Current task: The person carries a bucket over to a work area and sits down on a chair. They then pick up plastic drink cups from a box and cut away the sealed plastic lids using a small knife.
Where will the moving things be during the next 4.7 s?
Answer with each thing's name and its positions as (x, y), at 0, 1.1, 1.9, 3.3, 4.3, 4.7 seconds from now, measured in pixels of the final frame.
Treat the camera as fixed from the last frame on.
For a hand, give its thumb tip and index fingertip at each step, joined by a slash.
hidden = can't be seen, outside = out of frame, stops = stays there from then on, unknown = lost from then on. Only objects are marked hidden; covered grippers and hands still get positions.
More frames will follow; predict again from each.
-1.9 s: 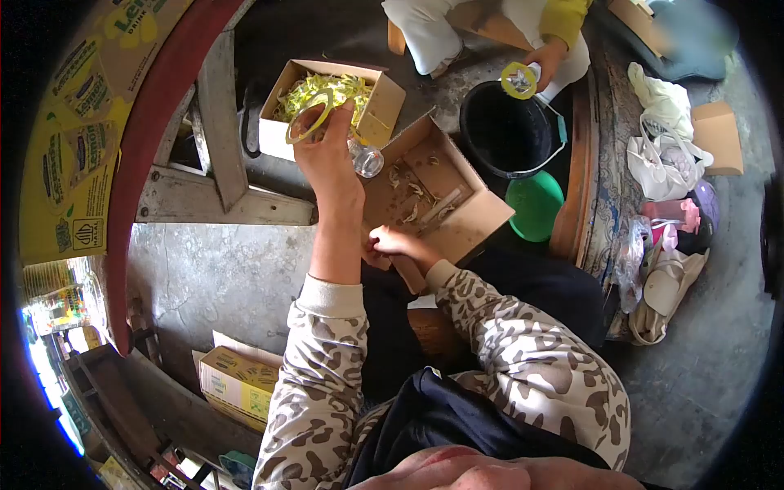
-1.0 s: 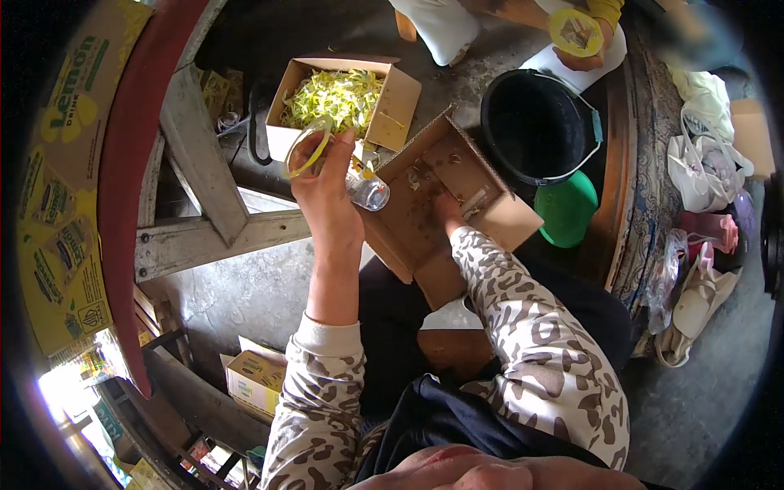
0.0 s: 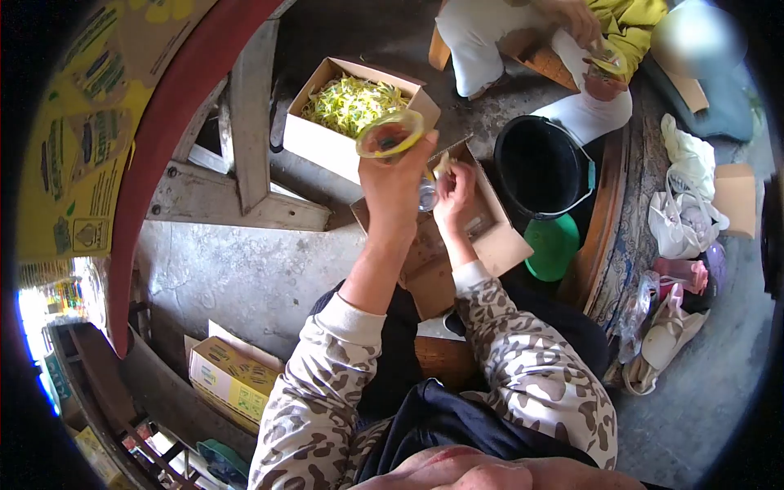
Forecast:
clear plastic cup with yellow rim: (399, 149) (395, 137) (382, 130) (403, 130) (520, 220) (494, 196)
left hand: (428, 135)/(408, 127) (429, 130)/(406, 124) (417, 125)/(389, 121) (439, 135)/(411, 119) (526, 247)/(529, 202) (514, 217)/(496, 172)
right hand: (442, 172)/(447, 164) (455, 231)/(456, 230) (449, 253)/(444, 246) (483, 195)/(478, 184) (608, 237)/(611, 231) (635, 263)/(635, 262)

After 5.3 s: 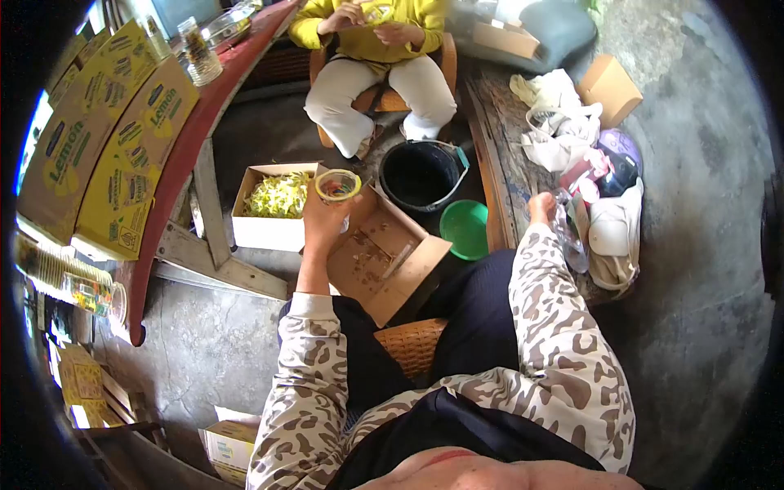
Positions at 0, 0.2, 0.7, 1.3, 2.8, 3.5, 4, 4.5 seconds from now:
clear plastic cup with yellow rim: (338, 191) (339, 191) (349, 199) (363, 207) (367, 213) (370, 217) (363, 213) (375, 212)
small knife: hidden hidden (471, 139) (386, 187) (389, 193) (388, 193) (388, 195) (388, 181)
left hand: (357, 197)/(331, 180) (360, 199)/(333, 181) (371, 202)/(337, 183) (380, 206)/(366, 190) (383, 211)/(371, 196) (383, 210)/(367, 204) (377, 207)/(366, 200) (388, 208)/(373, 196)
right hand: (538, 200)/(539, 199) (539, 199)/(539, 199) (475, 158)/(479, 152) (395, 202)/(396, 197) (401, 204)/(401, 198) (393, 207)/(394, 204) (394, 214)/(393, 205) (401, 198)/(401, 194)

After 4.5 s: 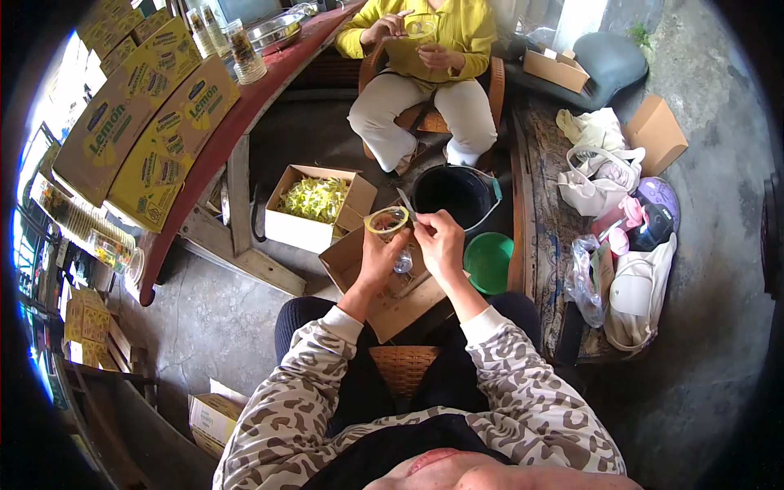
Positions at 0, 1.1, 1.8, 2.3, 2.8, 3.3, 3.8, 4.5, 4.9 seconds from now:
small knife: (408, 205) (410, 215) (405, 209) (405, 211) (408, 216) (422, 199) (426, 202) (415, 208) (406, 210)
left hand: (405, 231)/(394, 216) (400, 233)/(393, 218) (399, 237)/(388, 208) (399, 234)/(383, 206) (399, 235)/(384, 206) (412, 247)/(396, 211) (408, 241)/(394, 217) (404, 239)/(393, 217) (397, 231)/(387, 212)
right hand: (419, 224)/(419, 220) (415, 232)/(417, 227) (419, 227)/(419, 220) (415, 231)/(414, 224) (418, 230)/(418, 224) (432, 219)/(434, 211) (435, 219)/(435, 213) (427, 225)/(428, 221) (418, 230)/(419, 223)

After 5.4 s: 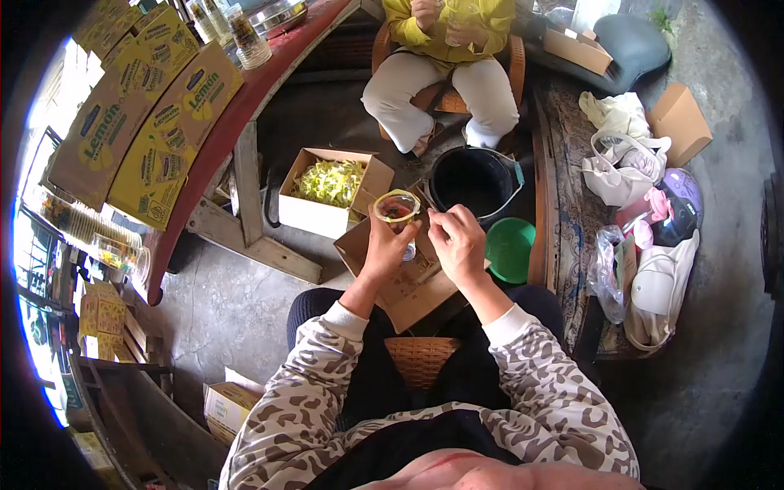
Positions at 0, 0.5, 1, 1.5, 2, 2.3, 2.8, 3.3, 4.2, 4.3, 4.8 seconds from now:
clear plastic cup with yellow rim: (401, 218) (407, 223) (401, 221) (402, 221) (413, 226) (402, 217) (417, 234) (394, 216) (418, 227) (415, 226) (404, 221)
left hand: (417, 223)/(398, 200) (421, 228)/(401, 205) (419, 227)/(402, 203) (417, 221)/(397, 202) (423, 231)/(412, 206) (413, 225)/(407, 198) (425, 240)/(425, 217) (411, 221)/(399, 199) (423, 225)/(411, 206) (422, 225)/(413, 218) (412, 222)/(406, 214)

